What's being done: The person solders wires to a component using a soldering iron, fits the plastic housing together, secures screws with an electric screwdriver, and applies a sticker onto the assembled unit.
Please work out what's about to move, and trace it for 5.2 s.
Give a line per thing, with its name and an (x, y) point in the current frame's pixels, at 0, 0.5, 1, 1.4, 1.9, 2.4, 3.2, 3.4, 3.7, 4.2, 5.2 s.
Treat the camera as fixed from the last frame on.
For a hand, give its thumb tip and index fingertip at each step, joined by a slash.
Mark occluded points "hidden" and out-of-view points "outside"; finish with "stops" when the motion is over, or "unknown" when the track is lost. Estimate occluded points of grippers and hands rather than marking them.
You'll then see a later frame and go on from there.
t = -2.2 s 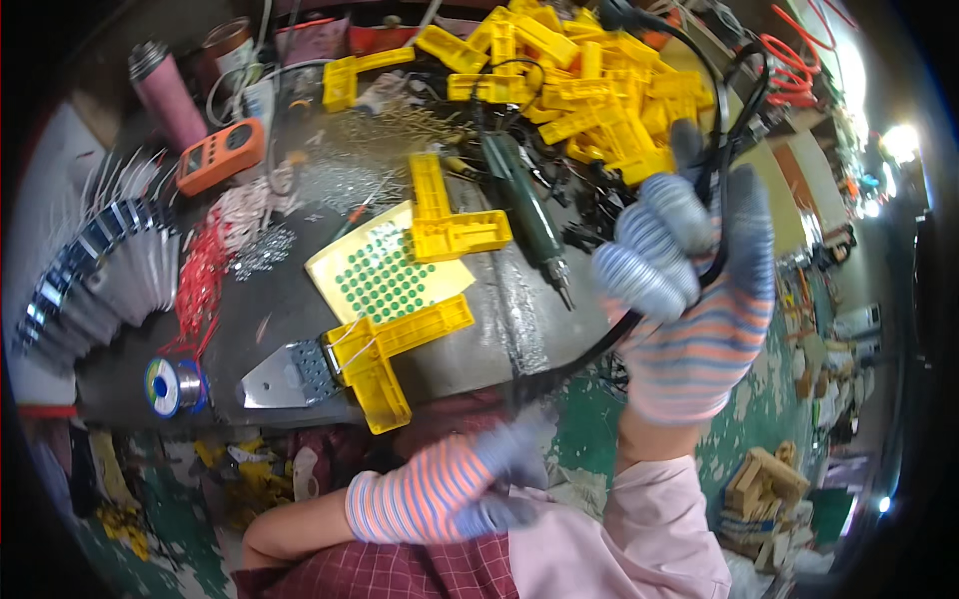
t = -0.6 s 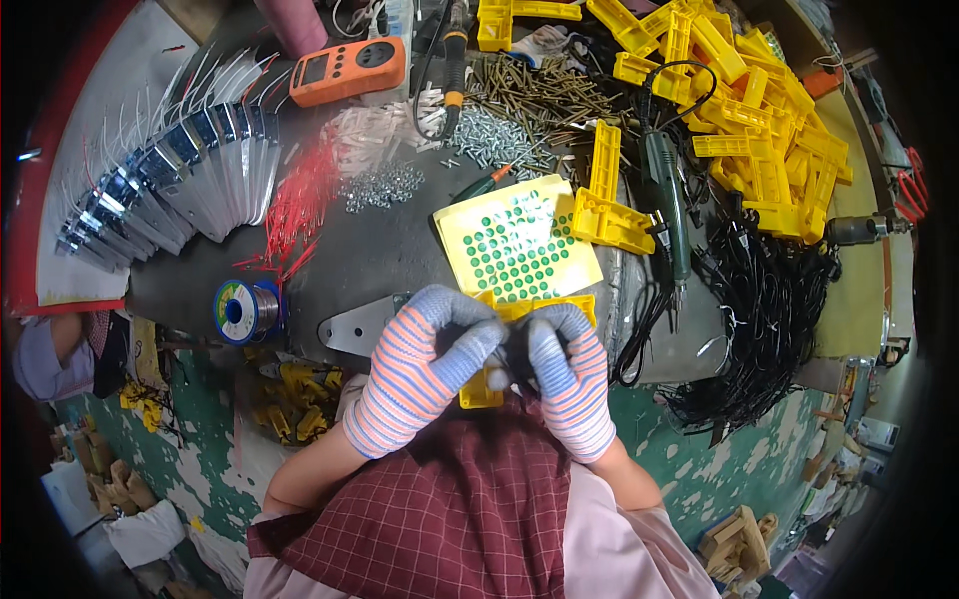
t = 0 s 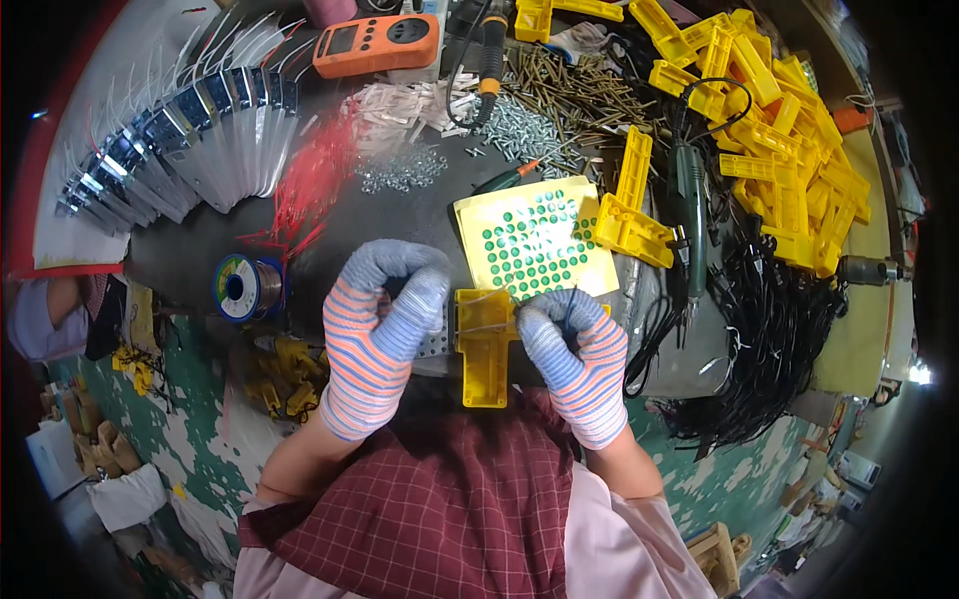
black power cord: (647, 344) (644, 346) (642, 340) (660, 337) (662, 344) (665, 340) (663, 325) (661, 322) (664, 317) (663, 322) (653, 329)
small white insulating sleeve: hidden hidden hidden hidden hidden hidden (505, 303) (500, 303) (493, 304) (502, 311) (521, 361)
left hand: (426, 269)/(420, 254) (490, 318)/(493, 280) (486, 302)/(487, 276) (413, 137)/(399, 124) (417, 136)/(406, 124) (421, 197)/(413, 176) (491, 315)/(488, 305) (493, 328)/(496, 324) (487, 324)/(479, 312) (492, 331)/(474, 314) (505, 374)/(513, 373)
right hand: (523, 322)/(523, 320) (516, 327)/(516, 319) (521, 336)/(529, 326) (546, 326)/(554, 318) (548, 326)/(551, 316) (552, 316)/(553, 303) (535, 328)/(542, 324) (530, 321)/(537, 320) (536, 326)/(542, 319) (531, 329)/(536, 319) (534, 326)/(532, 303)

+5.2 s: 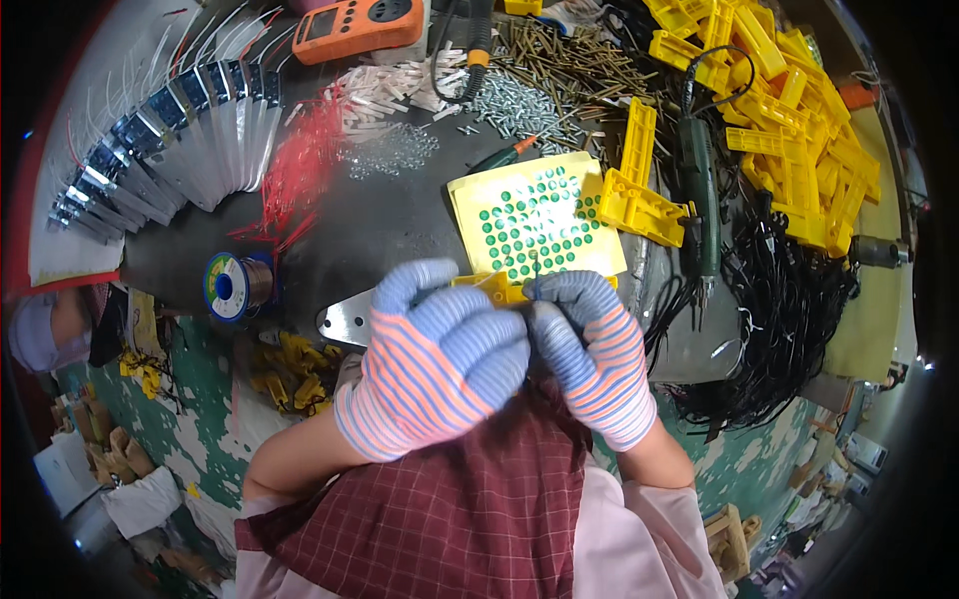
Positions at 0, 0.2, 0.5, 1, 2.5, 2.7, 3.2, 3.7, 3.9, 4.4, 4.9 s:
black power cord: (664, 314) (668, 318) (664, 333) (666, 330) (673, 315) (665, 310) (662, 313) (673, 298) stops
small white insulating sleeve: (524, 351) (528, 361) (534, 376) (527, 358) (533, 337) (522, 350) hidden hidden hidden (504, 340) (506, 319)
small white insulating sleeve: hidden hidden hidden hidden (417, 192) (466, 273) (478, 293) (488, 301) (484, 295) (480, 294) (526, 288)
left hand: (507, 365)/(515, 364) (531, 379)/(538, 362) (508, 286)/(506, 267) (505, 301)/(504, 261) (410, 207)/(404, 193) (451, 288)/(440, 272) (473, 313)/(460, 300) (477, 317)/(473, 310) (471, 311)/(469, 301) (465, 303)/(463, 292) (457, 266)/(470, 212)
right hand: (536, 313)/(534, 288) (545, 302)/(539, 282) (530, 314)/(525, 306) (524, 298)/(513, 287) (542, 310)/(545, 303) (520, 317)/(523, 302) (515, 326)/(519, 306) (518, 321)/(520, 311) (515, 320)/(518, 309) (536, 319)/(514, 266) (549, 315)/(550, 253)

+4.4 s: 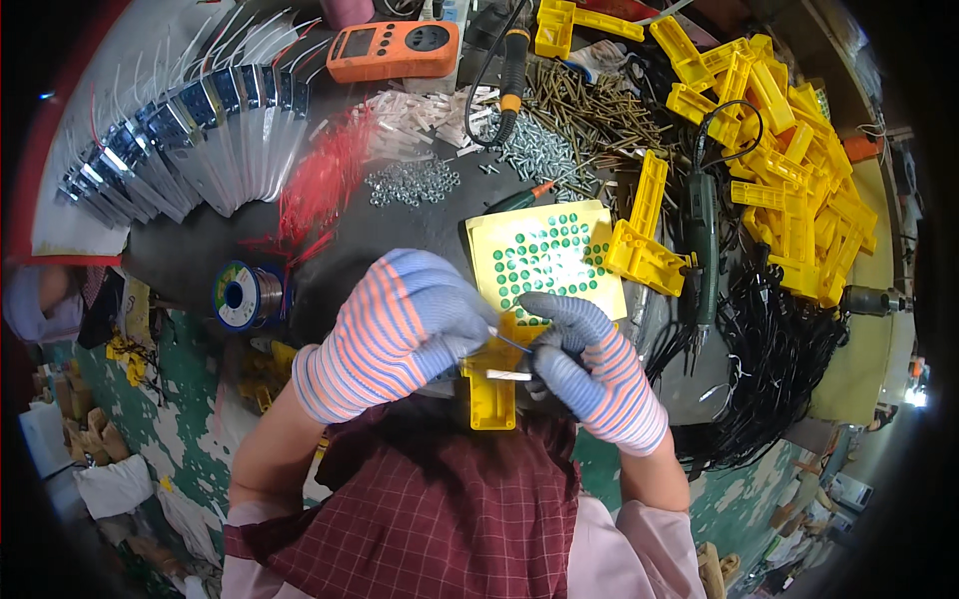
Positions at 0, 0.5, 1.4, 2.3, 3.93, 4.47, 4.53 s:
small white insulating sleeve: (509, 376) (513, 356) (536, 362) hidden hidden hidden hidden
small white insulating sleeve: (491, 331) (534, 329) hidden hidden hidden hidden hidden
left hand: (476, 339)/(476, 328) (476, 305)/(489, 253) (433, 271)/(427, 243) (431, 290)/(435, 272) (345, 216)/(338, 194) (357, 246)/(352, 234) (374, 254)/(365, 234)
right hand: (541, 358)/(525, 306) (554, 356)/(560, 298) (543, 332)/(534, 334) (529, 362)/(526, 361) (580, 338)/(579, 346) (560, 345)/(568, 346) (559, 346)/(573, 340)

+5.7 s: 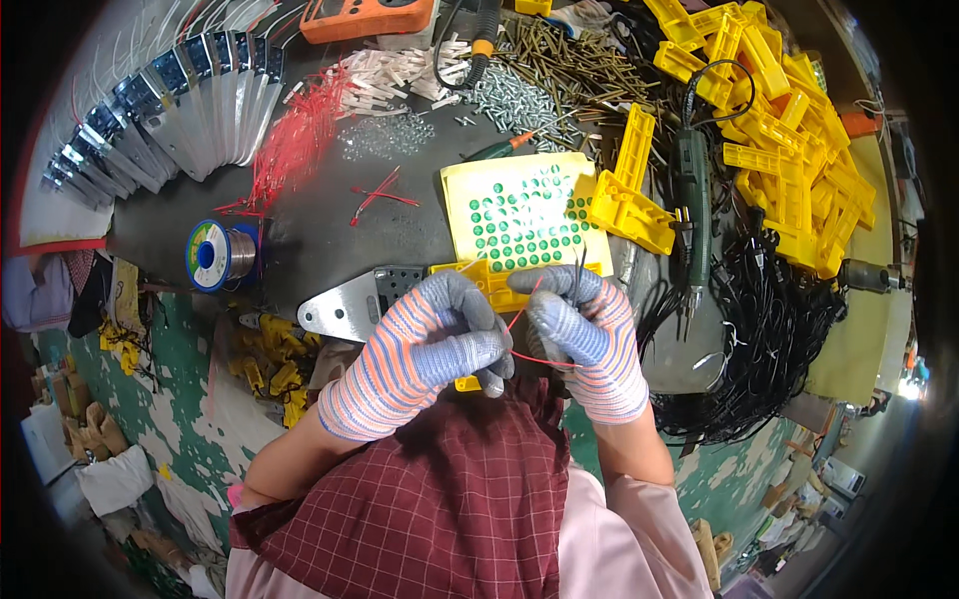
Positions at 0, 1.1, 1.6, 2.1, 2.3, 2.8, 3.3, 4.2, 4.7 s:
black power cord: (656, 311) (642, 302) (647, 297) (658, 294) (650, 295) (563, 334) (645, 298) stops
yellow housing with metal plate: (482, 291) (482, 291) (478, 315) stops
left hand: (489, 340)/(482, 322) (450, 274)/(452, 262) (473, 278)/(470, 259) (475, 285)/(468, 270) (480, 282)/(472, 266) (481, 269)/(475, 254) (483, 271)/(477, 256) stops
right hand: (535, 302)/(518, 287) (469, 265)/(477, 265) (501, 261)/(512, 261) (512, 275)/(512, 251) (504, 281)/(507, 256) (549, 275)/(541, 262) (518, 269)/(514, 268) (504, 270)/(510, 258) (510, 281)/(513, 253)

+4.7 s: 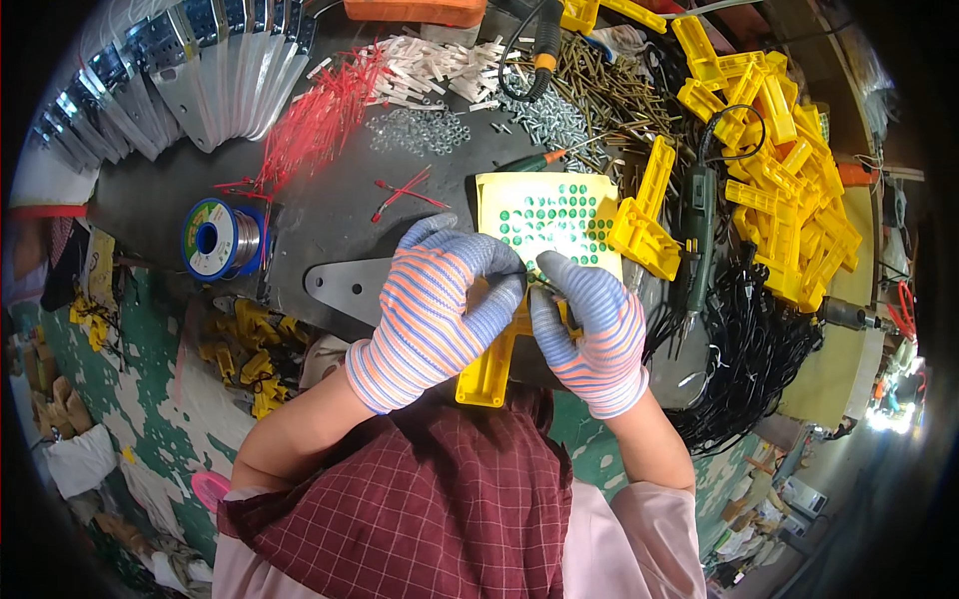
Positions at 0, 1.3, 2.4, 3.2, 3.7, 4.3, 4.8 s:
yellow housing with metal plate: (498, 332) (500, 331) (500, 314) (501, 310) (499, 314) (494, 320) (505, 312)
left hand: (520, 288)/(508, 273) (507, 290)/(507, 274) (510, 258)/(506, 249) (506, 310)/(496, 290) (505, 314)/(500, 293) (514, 324)/(505, 303) (508, 312)/(502, 292)
right hand: (537, 297)/(545, 271) (535, 296)/(539, 268) (549, 355)/(559, 325) (554, 327)/(562, 306) (542, 326)/(543, 315) (541, 330)/(541, 305) (550, 314)/(558, 289)

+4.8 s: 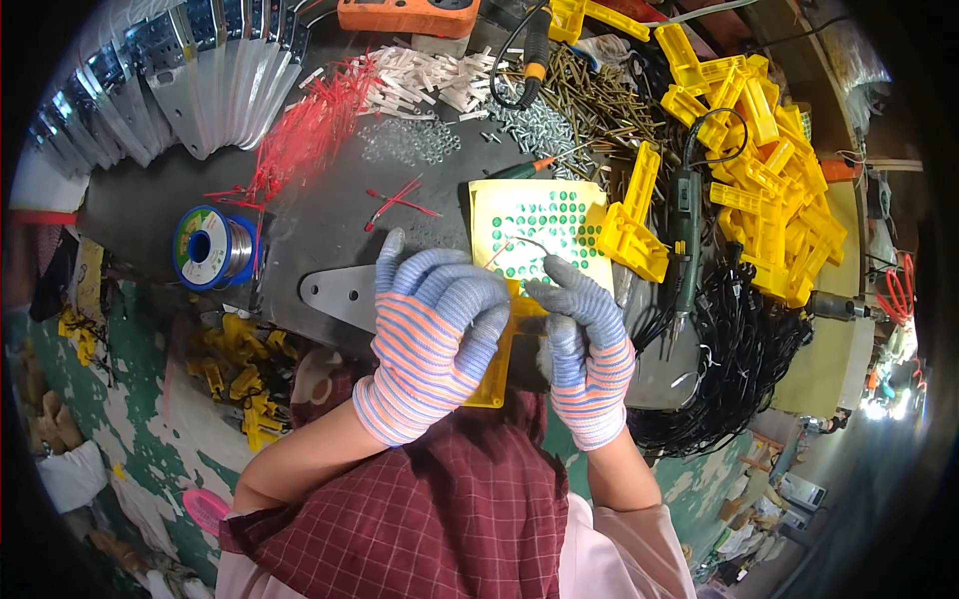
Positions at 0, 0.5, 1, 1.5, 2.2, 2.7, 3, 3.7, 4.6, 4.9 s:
black power cord: (650, 326) (650, 327) (651, 326) (656, 328) (668, 319) (560, 277) (550, 260) (591, 379) (608, 309) (589, 288)
yellow housing with metal plate: (499, 317) (491, 321) (492, 320) (502, 333) (492, 335) (493, 333) (495, 331) (497, 307) (488, 308) (482, 297)
left hand: (502, 318)/(496, 298) (500, 313)/(495, 298) (504, 317)/(502, 297) (498, 313)/(498, 295) (509, 324)/(507, 298) (509, 330)/(511, 297) (499, 313)/(493, 286) (505, 329)/(503, 313) (493, 311)/(501, 279) (444, 352)/(440, 322)
right hand: (544, 317)/(551, 293) (517, 322)/(538, 306) (519, 319)/(528, 289) (528, 328)/(534, 313) (533, 338)/(533, 314) (546, 334)/(549, 325) (550, 325)/(553, 311) (559, 388)/(592, 363) (586, 327)/(617, 303) (560, 324)/(576, 297)

